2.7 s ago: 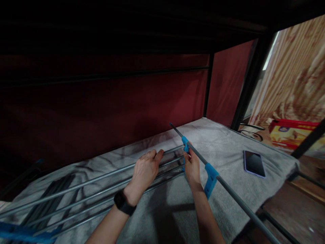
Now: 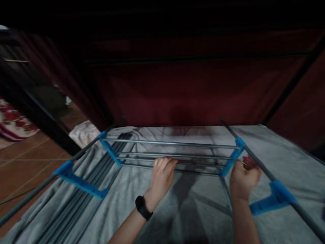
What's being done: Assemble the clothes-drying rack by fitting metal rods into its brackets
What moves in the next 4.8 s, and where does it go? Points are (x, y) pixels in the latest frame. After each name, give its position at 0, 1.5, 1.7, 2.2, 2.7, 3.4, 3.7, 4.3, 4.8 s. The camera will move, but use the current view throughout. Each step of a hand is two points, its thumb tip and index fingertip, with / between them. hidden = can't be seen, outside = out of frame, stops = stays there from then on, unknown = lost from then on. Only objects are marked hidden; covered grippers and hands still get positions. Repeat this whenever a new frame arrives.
grey metal drying rack with blue brackets: (172, 156) (157, 157) stops
left hand: (172, 167)/(178, 162) (116, 156)/(115, 151) (116, 156)/(114, 151) (116, 157)/(116, 151) (116, 157)/(117, 149) (115, 157)/(117, 150) (116, 157)/(117, 150) (118, 157)/(118, 150) (119, 157)/(119, 150)
right hand: (238, 160)/(241, 155) (182, 163)/(180, 157) (165, 163)/(163, 155) (116, 157)/(116, 153) (113, 157)/(116, 154) (112, 157)/(115, 155) (112, 157)/(116, 154) (119, 155)/(120, 155) (119, 154)/(120, 156)

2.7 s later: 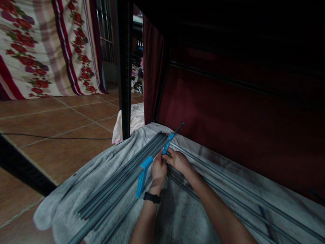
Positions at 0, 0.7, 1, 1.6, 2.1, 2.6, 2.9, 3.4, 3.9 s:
grey metal drying rack with blue brackets: (209, 184) (210, 184) (210, 185) (210, 185) (211, 184) (212, 185) (219, 191) (214, 192) (213, 192)
left hand: (165, 157)/(168, 150) (165, 157)/(168, 151) (165, 157)/(168, 151) (167, 158)/(169, 152) (168, 160)/(170, 152) (169, 160)/(170, 154) (169, 160)/(171, 154) (163, 171)/(167, 161) (164, 168)/(165, 163)
right hand: (164, 156)/(165, 153) (164, 156)/(164, 154) (164, 156)/(165, 154) (171, 158)/(169, 157) (173, 158)/(170, 159) (171, 158)/(169, 160) (174, 162)/(173, 155) (178, 179)/(176, 172) (169, 167)/(167, 168)

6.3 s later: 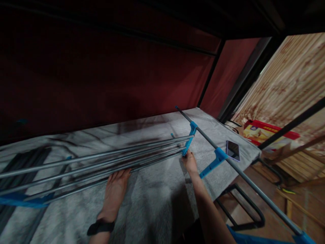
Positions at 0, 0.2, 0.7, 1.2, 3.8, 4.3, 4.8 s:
left hand: (127, 175)/(131, 170) (128, 176)/(131, 170) (128, 176)/(132, 170) (128, 177)/(132, 170) (129, 179)/(127, 181) (100, 183)/(104, 185) (22, 209)/(1, 217)

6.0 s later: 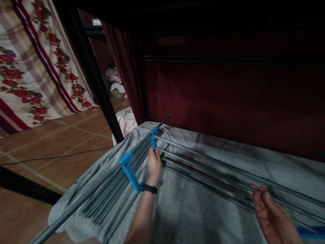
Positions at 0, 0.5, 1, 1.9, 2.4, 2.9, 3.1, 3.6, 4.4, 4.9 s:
grey metal drying rack with blue brackets: (208, 169) (208, 169) (210, 168) (207, 168) (212, 168) (221, 169) (230, 172) (231, 174) (236, 176) (237, 175)
left hand: (157, 150)/(157, 145) (157, 150)/(158, 148) (157, 150)/(156, 144) (156, 149)/(158, 145) (157, 148)/(156, 144) (190, 169)/(189, 166) (212, 178)/(215, 174) (324, 208)/outside outside outside
right hand: (262, 194)/(262, 193) (261, 193)/(261, 193) (262, 191)/(261, 190) (234, 183)/(235, 183) (239, 182)/(234, 180) outside outside outside outside outside

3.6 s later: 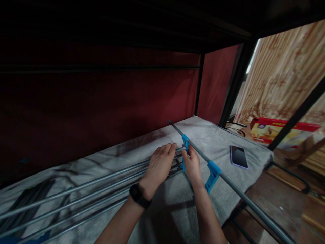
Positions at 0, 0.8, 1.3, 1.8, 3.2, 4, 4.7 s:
left hand: (173, 155)/(176, 146) (174, 150)/(181, 145) (175, 150)/(180, 147) (177, 174)/(186, 165) (161, 186)/(167, 179) (162, 184)/(166, 180) (162, 185)/(166, 183)
right hand: (183, 150)/(182, 145) (184, 148)/(181, 145) (184, 148)/(181, 145) (184, 156)/(183, 144) (188, 171)/(184, 167) stops

